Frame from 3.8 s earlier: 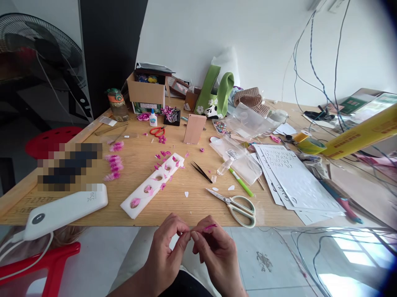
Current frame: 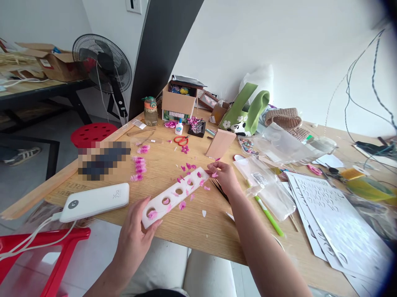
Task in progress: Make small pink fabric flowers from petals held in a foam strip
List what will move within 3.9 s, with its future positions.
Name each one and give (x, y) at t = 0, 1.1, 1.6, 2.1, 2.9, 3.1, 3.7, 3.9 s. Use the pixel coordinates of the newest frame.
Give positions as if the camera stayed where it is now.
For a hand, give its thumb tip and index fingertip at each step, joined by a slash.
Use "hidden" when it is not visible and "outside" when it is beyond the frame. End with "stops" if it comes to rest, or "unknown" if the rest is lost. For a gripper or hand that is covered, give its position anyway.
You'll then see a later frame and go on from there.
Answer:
white foam strip with round holes: (176, 196) (183, 212) stops
magenta fabric petal on a thin wire: (215, 174) (225, 186) (219, 186) (218, 187) (218, 188) stops
right hand: (206, 165)/(210, 169) (218, 194)/(219, 199) (214, 193)/(218, 201) (214, 194)/(218, 202) (215, 196)/(218, 201) (215, 197)/(219, 203) (214, 199)/(219, 208) (214, 199)/(218, 207)

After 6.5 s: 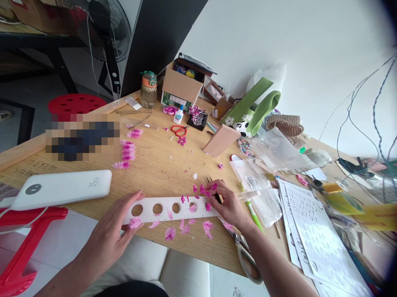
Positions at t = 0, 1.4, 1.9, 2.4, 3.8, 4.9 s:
magenta fabric petal on a thin wire: (213, 187) hidden hidden outside (208, 277) (211, 273)

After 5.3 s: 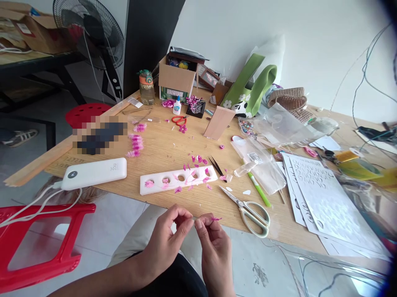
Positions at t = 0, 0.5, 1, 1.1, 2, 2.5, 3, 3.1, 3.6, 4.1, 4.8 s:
magenta fabric petal on a thin wire: (215, 219) (214, 222) (292, 193) (276, 165) (210, 161) stops
left hand: (192, 219)/(190, 224) (186, 223)/(187, 233) (164, 230)/(168, 228) (150, 222)/(153, 220) (156, 195)/(139, 174) (152, 193)/(140, 175) stops
right hand: (199, 221)/(197, 226) (197, 224)/(195, 231) (262, 189)/(260, 193) (253, 166)/(253, 170) (208, 161)/(208, 167) (209, 163)/(207, 166) stops

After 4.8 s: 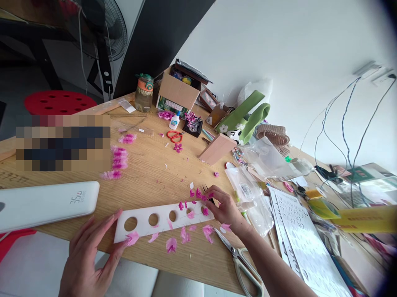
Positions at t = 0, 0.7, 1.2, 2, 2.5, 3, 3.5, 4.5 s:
white foam strip with round holes: (166, 218) (166, 218) (169, 220) (174, 218) (178, 204) (187, 212) (181, 215) (180, 215)
left hand: (125, 239)/(117, 215) (126, 238)/(114, 215) (130, 242)/(114, 212) (124, 241)/(117, 204) (134, 231)/(122, 199) (137, 236)/(131, 205) (133, 239)/(125, 208) (126, 240)/(120, 207)
right hand: (204, 200)/(204, 204) (203, 201)/(204, 203) (233, 210)/(228, 204) outside (248, 294)/(241, 284) (243, 278)/(234, 274) (227, 253)/(218, 246) (240, 215)/(227, 195)

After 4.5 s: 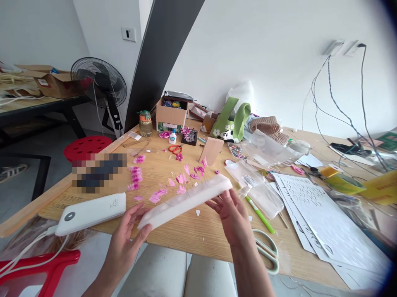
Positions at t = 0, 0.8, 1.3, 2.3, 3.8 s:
white foam strip with round holes: (185, 202) (185, 205) (174, 205) (171, 208) (167, 216)
left hand: (149, 220)/(142, 204) (180, 212)/(183, 201) (177, 205)/(176, 197) (183, 211)/(182, 198) (184, 221)/(179, 204)
right hand: (224, 190)/(218, 181) (230, 213)/(226, 200) (220, 217)/(221, 201) (209, 202)/(208, 199) (223, 198)/(222, 206)

